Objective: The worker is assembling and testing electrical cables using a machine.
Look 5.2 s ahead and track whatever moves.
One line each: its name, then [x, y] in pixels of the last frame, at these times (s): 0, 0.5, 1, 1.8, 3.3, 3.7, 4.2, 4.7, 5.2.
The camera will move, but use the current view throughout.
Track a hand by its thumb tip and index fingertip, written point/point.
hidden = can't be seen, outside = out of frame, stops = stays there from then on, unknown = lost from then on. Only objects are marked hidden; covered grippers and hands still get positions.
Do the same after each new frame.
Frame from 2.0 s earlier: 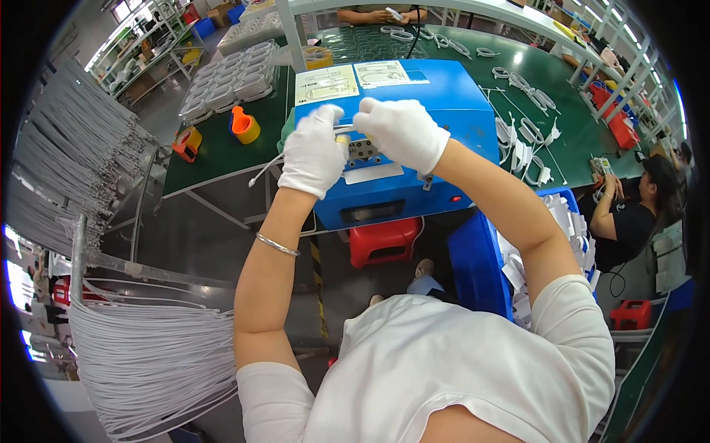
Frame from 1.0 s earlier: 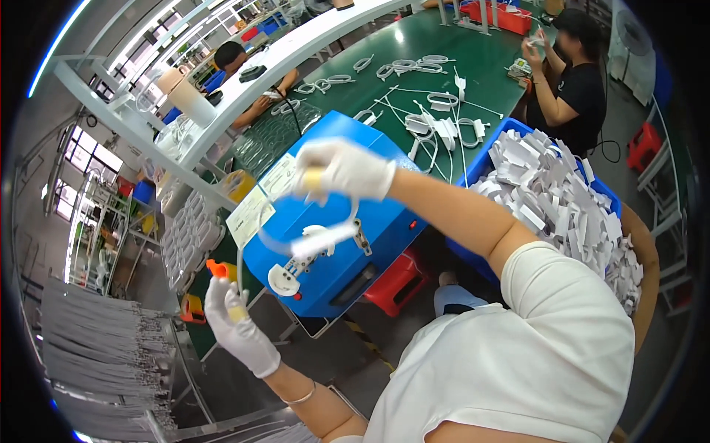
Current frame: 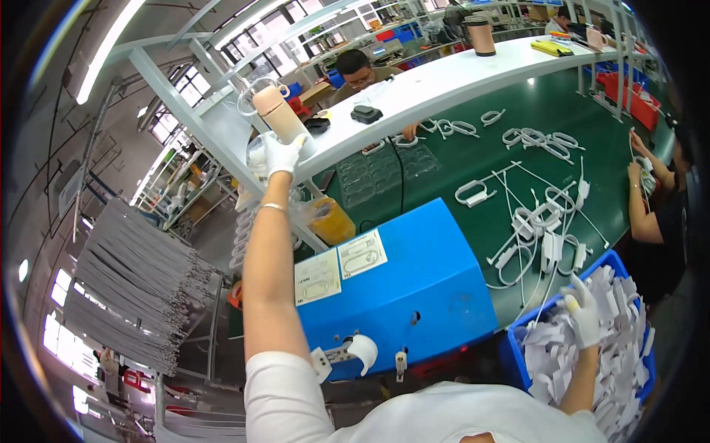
cream thermos bottle: [286, 124] [284, 119] [263, 164] outside outside outside outside outside outside
peach thermos cup lid: [268, 101] [270, 100] [233, 127] outside outside outside outside outside outside
left hand: [306, 138]/[276, 130] [305, 122]/[273, 132] [290, 160]/[274, 152] outside outside outside outside outside outside
right hand: [569, 296]/[571, 279] [601, 303]/[596, 300] [565, 259]/[562, 247] outside outside [338, 442]/[343, 440] outside outside outside

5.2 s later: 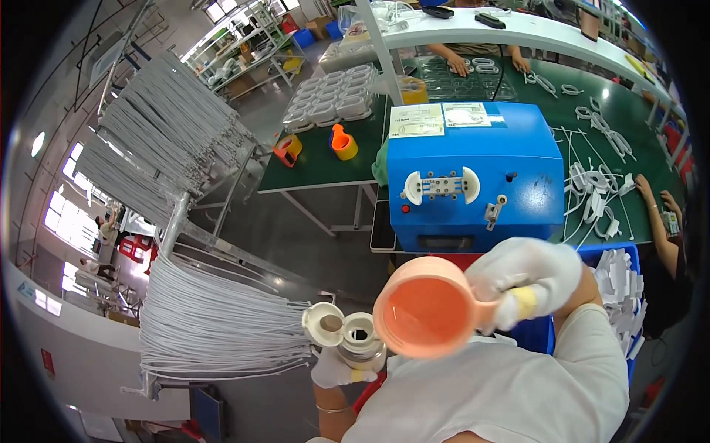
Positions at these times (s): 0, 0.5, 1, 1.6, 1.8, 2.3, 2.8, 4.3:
cream thermos bottle: [361, 343] [388, 332] [394, 332] [399, 330] [399, 328] [400, 311] [403, 319] [403, 327]
peach thermos cup lid: [427, 308] [472, 398] [478, 401] [488, 407] [486, 397] [480, 371] [492, 369] [538, 438]
left hand: [372, 378]/[367, 330] [397, 371]/[406, 327] [392, 373]/[402, 331] [398, 368]/[414, 323] [398, 368]/[411, 319] [408, 367]/[416, 324] [402, 357]/[415, 331] [398, 364]/[415, 322]
right hand: [492, 332]/[490, 317] [582, 431]/[554, 413] outside/[581, 403] [582, 419]/[573, 393] [583, 408]/[569, 381] [582, 399]/[568, 369] [581, 425]/[567, 395] unknown

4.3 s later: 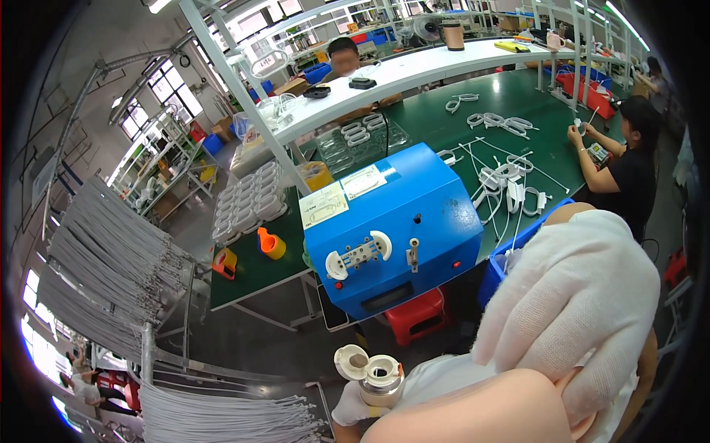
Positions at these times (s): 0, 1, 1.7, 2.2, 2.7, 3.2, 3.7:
cream thermos bottle: [382, 382] [368, 382] [382, 393] [380, 408] [383, 405] [351, 404] [355, 395]
peach thermos cup lid: [483, 412] [479, 413] [306, 367] [279, 415] [270, 401] [295, 384] [326, 383]
left hand: [392, 413]/[390, 373] [379, 419]/[377, 363] [391, 425]/[381, 384] [391, 434]/[374, 398] [397, 429]/[373, 390] [367, 426]/[342, 390] [358, 421]/[346, 383]
right hand: [551, 420]/[525, 378] [560, 405]/[548, 400] [325, 365]/[336, 367] [325, 421]/[320, 414] [313, 408]/[313, 397] [340, 375]/[337, 372] [361, 383]/[359, 380]

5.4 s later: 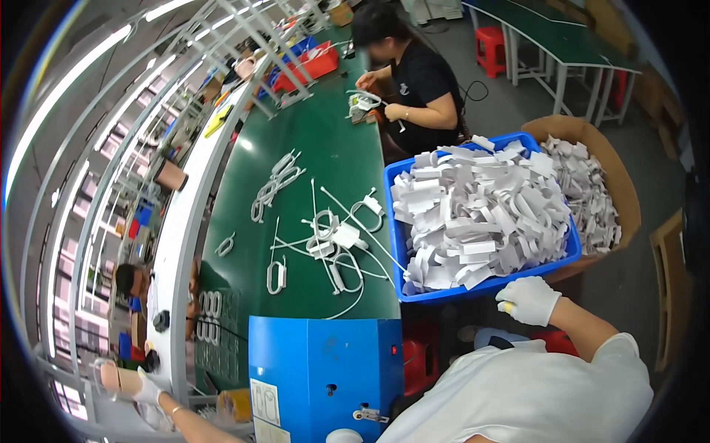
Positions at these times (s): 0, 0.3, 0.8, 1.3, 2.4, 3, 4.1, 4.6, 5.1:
red plastic stool: hidden hidden hidden [575, 374] [555, 369] [504, 378] hidden hidden [474, 371]
left hand: [140, 360]/[133, 387] [132, 407]/[123, 414] outside [575, 352]/[572, 361] [571, 368]/[566, 379] [503, 363]/[503, 372] [493, 397]/[483, 398] [483, 410]/[476, 410] [478, 414]/[483, 412]
right hand: [502, 309]/[503, 303] [502, 328]/[502, 321] [487, 303]/[468, 292] [461, 281]/[438, 271] [454, 278]/[444, 265] [470, 254]/[470, 246] [477, 323]/[473, 322] [503, 329]/[504, 334] [483, 325]/[488, 330]

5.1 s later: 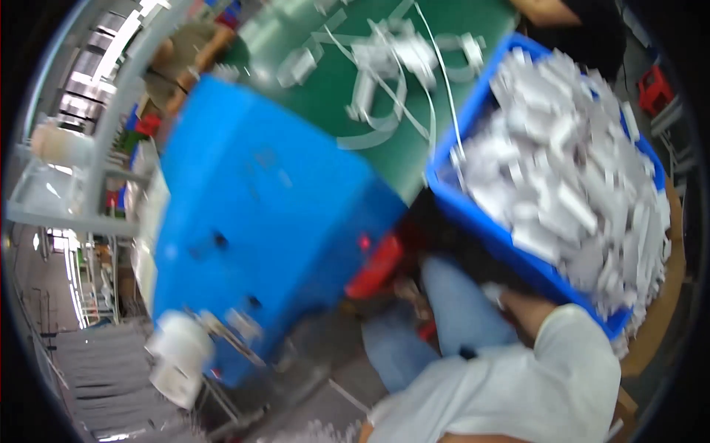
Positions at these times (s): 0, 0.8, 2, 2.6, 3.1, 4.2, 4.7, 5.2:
red plastic stool: [426, 330] hidden hidden hidden hidden outside hidden hidden
white paper sleeve: hidden hidden [260, 375] [171, 375] [174, 365] stops
white cable: hidden hidden hidden hidden hidden outside [341, 410] [322, 394]
left hand: [388, 385]/[394, 385] [409, 397]/[405, 397] [255, 403]/[207, 393] [151, 377]/[145, 373] [154, 367]/[154, 357] outside [352, 390]/[359, 382] [165, 384]/[159, 372]
right hand: [473, 291]/[472, 299] [461, 294]/[458, 284] [296, 388]/[282, 353] [170, 343]/[145, 320] [168, 331]/[152, 320] [362, 380]/[363, 373] [319, 413]/[305, 395] [294, 391]/[308, 393]

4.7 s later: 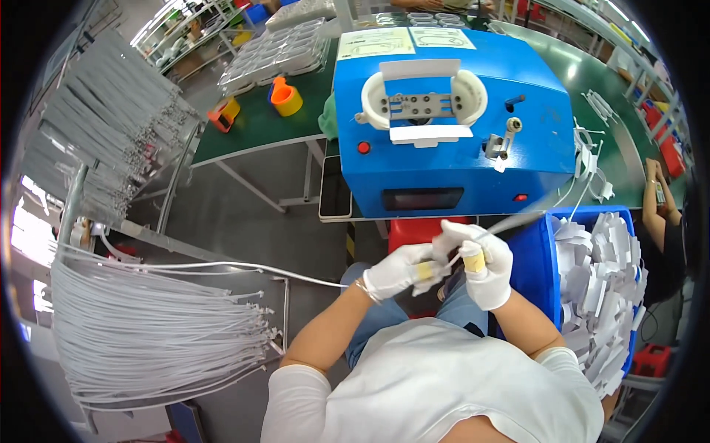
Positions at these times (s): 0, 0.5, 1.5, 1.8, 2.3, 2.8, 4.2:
white cable: [427, 274] [450, 242] [556, 150] [557, 136] [467, 149] [463, 91] [423, 75]
left hand: [441, 268]/[443, 269] [328, 94]/[330, 84] [398, 316]/[399, 321] [435, 309]/[437, 309] [405, 249]/[412, 228] [414, 51]/[425, 42] [398, 75]/[390, 75]
right hand: [459, 247]/[442, 230] [436, 219]/[428, 234] [534, 117]/[533, 120] [553, 134]/[548, 142] [526, 175]/[525, 171] [490, 51]/[492, 45] [420, 53]/[418, 57]

